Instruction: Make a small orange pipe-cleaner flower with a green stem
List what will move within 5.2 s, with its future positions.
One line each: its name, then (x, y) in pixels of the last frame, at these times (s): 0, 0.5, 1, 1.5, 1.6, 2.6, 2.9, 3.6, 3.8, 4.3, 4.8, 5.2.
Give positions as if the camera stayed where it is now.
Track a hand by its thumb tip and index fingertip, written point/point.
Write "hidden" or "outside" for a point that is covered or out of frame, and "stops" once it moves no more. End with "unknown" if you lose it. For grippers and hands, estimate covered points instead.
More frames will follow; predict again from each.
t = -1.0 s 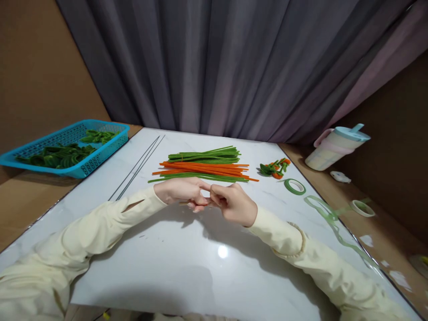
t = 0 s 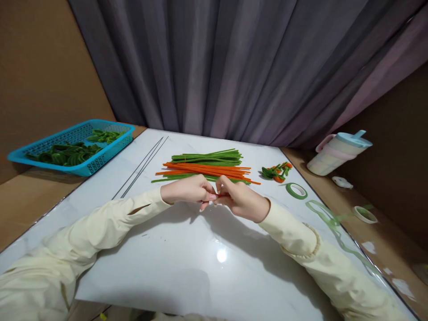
coiled orange pipe cleaner: (215, 197) (213, 196) hidden hidden hidden hidden (222, 205) (221, 199) (221, 199) (224, 199) (224, 203) hidden
wooden stick: hidden hidden hidden hidden hidden hidden hidden (235, 199) (235, 199) (232, 200) (227, 203) (228, 205)
left hand: (216, 199)/(205, 210) (214, 194)/(205, 205) (215, 195)/(211, 207) (215, 200)/(215, 204) (216, 200)/(215, 204) (211, 202)/(213, 212) (218, 206)/(218, 211) (221, 203)/(222, 189) (224, 208)/(220, 191) (225, 205)/(224, 193) (222, 205)/(218, 208) (219, 204)/(218, 210)
right hand: (217, 200)/(220, 194) (214, 195)/(222, 198) (206, 199)/(221, 200) (211, 202)/(209, 200) (210, 201)/(207, 198) (211, 203)/(218, 204) (218, 208)/(228, 207) (237, 200)/(232, 201) (243, 200)/(233, 200) (239, 202)/(230, 198) (234, 206)/(224, 199) (236, 207)/(225, 197)

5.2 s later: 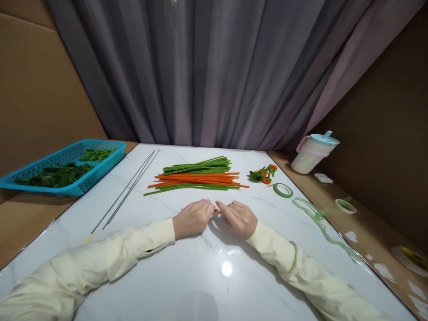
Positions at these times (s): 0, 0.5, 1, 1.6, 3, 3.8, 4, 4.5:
wooden stick: (217, 210) (225, 215) (248, 244) (303, 226) (292, 219) stops
green pipe cleaner: hidden hidden hidden hidden (194, 188) (165, 146) (174, 64) (195, 140)
green pipe cleaner: hidden hidden hidden hidden hidden (199, 167) (190, 176) (190, 176)
left hand: (210, 210)/(210, 216) (218, 216)/(215, 220) (223, 234)/(219, 233) (217, 219)/(212, 223) unknown
right hand: (225, 211)/(214, 202) (237, 217)/(224, 209) (272, 255)/(262, 251) (308, 239)/(301, 229) (179, 210)/(177, 210) (151, 117)/(156, 119) outside/(167, 11) unknown

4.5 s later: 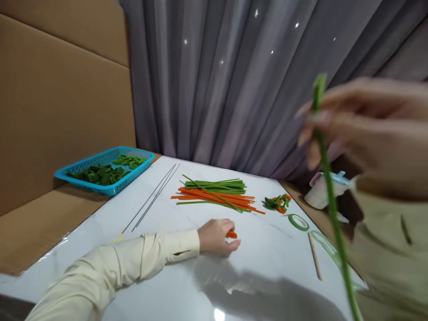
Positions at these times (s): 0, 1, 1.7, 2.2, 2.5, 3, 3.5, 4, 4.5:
coiled orange pipe cleaner: (231, 235) (218, 217) (224, 221) (222, 223) (227, 221) (241, 225) stops
green pipe cleaner: (242, 160) (264, 287) (275, 278) (265, 270) stops
left hand: (237, 240)/(230, 235) (220, 200)/(223, 208) (225, 205)/(227, 207) (223, 207)/(228, 208) (223, 207)/(228, 207) (236, 224)/(237, 218) (234, 229)/(235, 225) stops

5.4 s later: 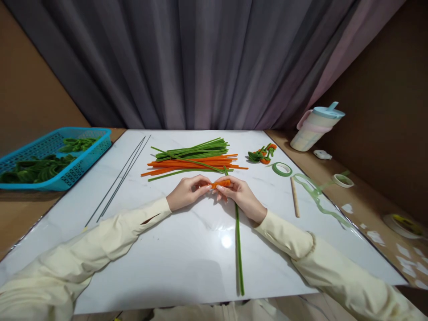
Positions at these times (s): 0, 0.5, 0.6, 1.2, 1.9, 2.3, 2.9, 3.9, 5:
coiled orange pipe cleaner: (220, 185) (217, 186) (219, 181) (213, 187) (206, 187) (200, 189) (188, 181) (192, 178) (206, 173)
green pipe cleaner: (238, 232) (238, 232) (238, 232) (238, 232) (238, 232) (237, 231) (255, 225) (245, 242) (229, 237)
left hand: (210, 187)/(212, 186) (209, 180)/(211, 180) (201, 167)/(206, 173) (208, 180)/(215, 180) (203, 176)/(209, 174) (203, 175)/(207, 176) (188, 161)/(183, 167) (194, 162)/(187, 169) (203, 155)/(203, 166)
right hand: (217, 186)/(217, 185) (217, 186)/(220, 185) (220, 183)/(222, 180) (219, 191)/(211, 188) (212, 198)/(215, 197) (225, 179)/(229, 178) (221, 186)/(217, 182) (205, 201)/(200, 200) (207, 184)/(209, 191)

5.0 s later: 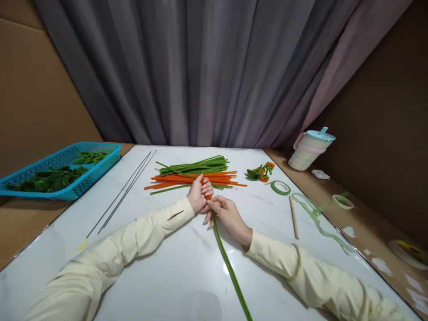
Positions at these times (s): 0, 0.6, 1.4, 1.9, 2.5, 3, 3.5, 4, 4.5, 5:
coiled orange pipe cleaner: (205, 189) (201, 190) (203, 189) (205, 190) (201, 189) (202, 190) (198, 185) (197, 184) (201, 188) (202, 189)
green pipe cleaner: (224, 254) (217, 258) (217, 254) (215, 251) (198, 242) (201, 240) (196, 235) (198, 233) (199, 237) (204, 232)
left hand: (204, 171)/(203, 182) (197, 171)/(198, 181) (198, 166)/(206, 177) (203, 168)/(209, 179) (199, 169)/(205, 178) (198, 171)/(204, 179) (194, 170)/(197, 174) (192, 168)/(196, 173) (196, 169)/(202, 176) (198, 168)/(204, 177)
right hand: (206, 200)/(208, 207) (202, 205)/(205, 215) (202, 204)/(205, 213) (203, 202)/(206, 212) (199, 210)/(203, 216) (200, 207)/(204, 213) (201, 233)/(192, 230) (206, 233)/(194, 231) (199, 206)/(199, 220) (203, 202)/(202, 215)

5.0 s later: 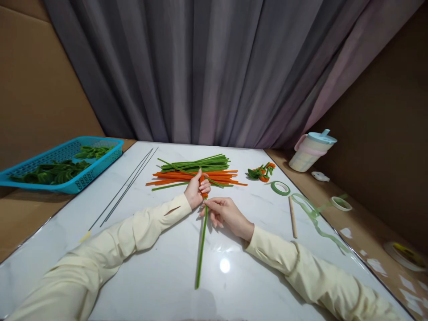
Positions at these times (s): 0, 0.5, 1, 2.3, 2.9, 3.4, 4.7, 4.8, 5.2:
coiled orange pipe cleaner: (203, 186) (198, 182) (205, 180) (216, 189) (219, 195) (222, 196) (226, 186) (226, 184) (208, 240)
green pipe cleaner: (204, 228) (203, 220) (222, 194) (245, 191) (246, 193) (249, 196) (246, 192) (246, 190) (212, 215)
left hand: (200, 166)/(205, 175) (194, 167)/(197, 171) (208, 159)/(211, 167) (218, 162)/(222, 176) (224, 168)/(228, 186) (225, 167)/(231, 185) (229, 173)/(236, 193) (226, 170)/(238, 194) (213, 245)/(212, 244)
right hand: (204, 199)/(202, 212) (204, 226)/(194, 225) (232, 169)/(228, 168) (251, 166)/(233, 166) (242, 166)/(231, 170) (242, 169)/(235, 179) (241, 173)/(237, 176) (243, 176)/(241, 180) (222, 236)/(221, 239)

